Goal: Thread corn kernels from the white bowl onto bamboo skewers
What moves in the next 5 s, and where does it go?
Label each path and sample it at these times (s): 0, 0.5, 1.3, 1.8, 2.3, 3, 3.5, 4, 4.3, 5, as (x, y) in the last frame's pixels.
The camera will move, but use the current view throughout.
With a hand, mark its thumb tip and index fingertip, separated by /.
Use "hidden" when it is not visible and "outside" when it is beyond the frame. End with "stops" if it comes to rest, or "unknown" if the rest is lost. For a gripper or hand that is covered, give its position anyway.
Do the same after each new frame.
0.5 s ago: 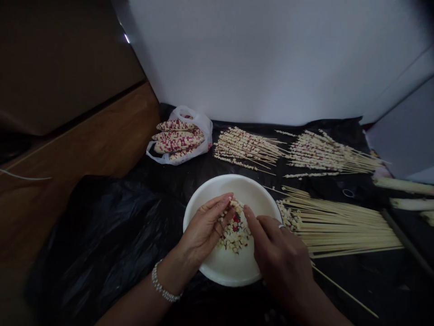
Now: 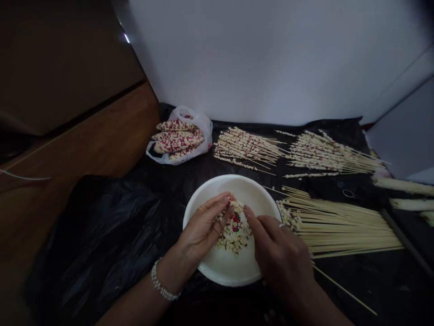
bamboo skewer: (304, 257) (303, 256) (286, 236) (291, 241) (302, 248) (307, 247) (301, 243) stops
handful of corn kernels: (223, 214) (222, 214) (216, 207) (220, 211) (227, 212) (227, 211) (222, 212) stops
left hand: (227, 200)/(227, 195) (228, 202)/(229, 196) (220, 195)/(219, 190) (224, 199)/(223, 192) (214, 190)/(237, 193) (224, 200)/(234, 194) (227, 203)/(228, 195) (227, 203)/(229, 193) (226, 201)/(228, 193) (224, 200)/(224, 191)
right hand: (263, 230)/(245, 205) (264, 231)/(245, 207) (259, 223)/(256, 202) (267, 228)/(253, 211) (259, 228)/(244, 212) (264, 219)/(255, 205) (262, 220)/(253, 205) stops

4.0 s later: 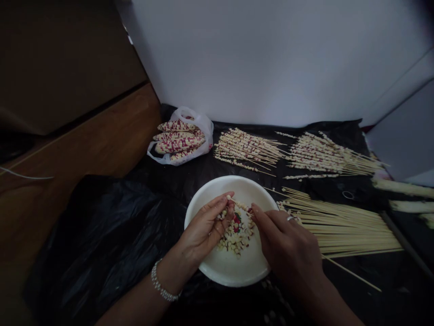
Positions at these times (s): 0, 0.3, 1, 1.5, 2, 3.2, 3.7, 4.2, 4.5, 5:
left hand: (229, 203)/(230, 193) (227, 201)/(229, 193) (226, 200)/(226, 191) (226, 201)/(225, 192) (227, 198)/(227, 192) (222, 201)/(231, 188) (225, 198)/(226, 187) (220, 195)/(229, 188) (225, 201)/(227, 188) (226, 200)/(224, 192)

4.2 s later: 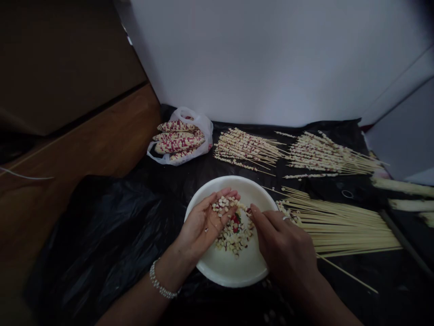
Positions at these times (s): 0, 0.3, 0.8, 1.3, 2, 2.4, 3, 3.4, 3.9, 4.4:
left hand: (220, 195)/(229, 188) (224, 200)/(227, 188) (225, 199)/(224, 191) (226, 200)/(226, 193) (226, 200)/(224, 193) (228, 201)/(227, 192) (225, 198)/(226, 190) stops

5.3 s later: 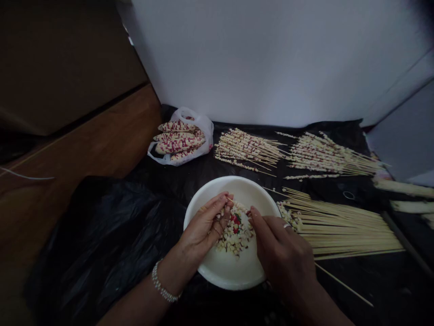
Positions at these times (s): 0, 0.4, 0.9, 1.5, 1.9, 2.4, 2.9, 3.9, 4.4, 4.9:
handful of corn kernels: (222, 214) (222, 214) (225, 215) (225, 205) (222, 210) (222, 210) (220, 209) (219, 211) (221, 213) (221, 214)
left hand: (227, 200)/(227, 194) (228, 201)/(228, 196) (233, 206)/(235, 201) (228, 203)/(231, 188) (225, 199)/(228, 193) (228, 203)/(228, 193) (223, 198)/(227, 192) (224, 201)/(222, 191) (226, 203)/(224, 192) (226, 203)/(226, 195)

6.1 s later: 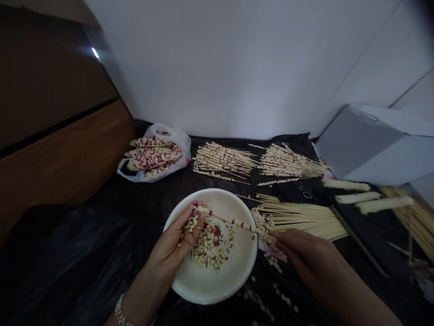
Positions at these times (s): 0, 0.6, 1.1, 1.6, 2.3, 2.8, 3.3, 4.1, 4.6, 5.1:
bamboo skewer: (261, 234) (237, 172) (228, 170) hidden hidden hidden hidden hidden hidden hidden
bamboo skewer: hidden hidden hidden hidden hidden (289, 221) (284, 217) (305, 223) (282, 252) (281, 256)
white bowl: (211, 245) (211, 245) (211, 245) (211, 245) (207, 254) (203, 253) stops
handful of corn kernels: (194, 221) (193, 221) (189, 233) hidden hidden hidden hidden hidden hidden hidden
handful of corn kernels: hidden hidden hidden hidden hidden hidden hidden (195, 255) (195, 242) (192, 251)
left hand: (193, 211)/(193, 198) (184, 206)/(199, 200) (174, 206)/(207, 205) (198, 224)/(196, 196) (208, 242)/(214, 228) (211, 244)/(215, 229) (218, 278)/(217, 231) (204, 236)/(208, 235) (191, 223)/(211, 219) (199, 233)/(203, 230)
right hand: (281, 247)/(268, 241) (254, 179)/(252, 182) (249, 178)/(249, 175) (275, 219)/(270, 216) (263, 293)/(254, 267) (287, 231)/(278, 225) (262, 216)/(262, 205) (277, 207)/(274, 201) (241, 238)/(230, 230) (239, 247)/(230, 240)

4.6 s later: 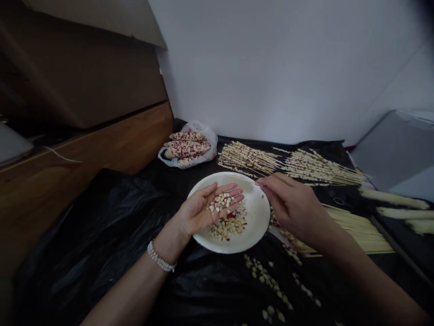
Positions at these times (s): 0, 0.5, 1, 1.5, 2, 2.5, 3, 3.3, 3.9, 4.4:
bamboo skewer: (305, 199) (303, 205) (309, 209) (308, 216) (310, 223) (310, 224) (307, 228) (302, 232) (298, 229) (295, 236)
left hand: (219, 185)/(236, 186) (226, 192)/(229, 191) (225, 194)/(230, 186) (224, 193)/(228, 187) (227, 193)/(230, 188) (226, 193)/(229, 188) (228, 195)/(230, 189) (229, 195)/(231, 190) (225, 190)/(226, 185) (230, 196)/(232, 192)
right hand: (266, 191)/(255, 188) (263, 201)/(253, 200) (262, 200)/(251, 198) (259, 206)/(246, 196) (257, 207)/(245, 199) (256, 207)/(245, 197) (255, 209)/(244, 198) (254, 210)/(242, 198) (261, 211)/(248, 205) (256, 215)/(247, 216)

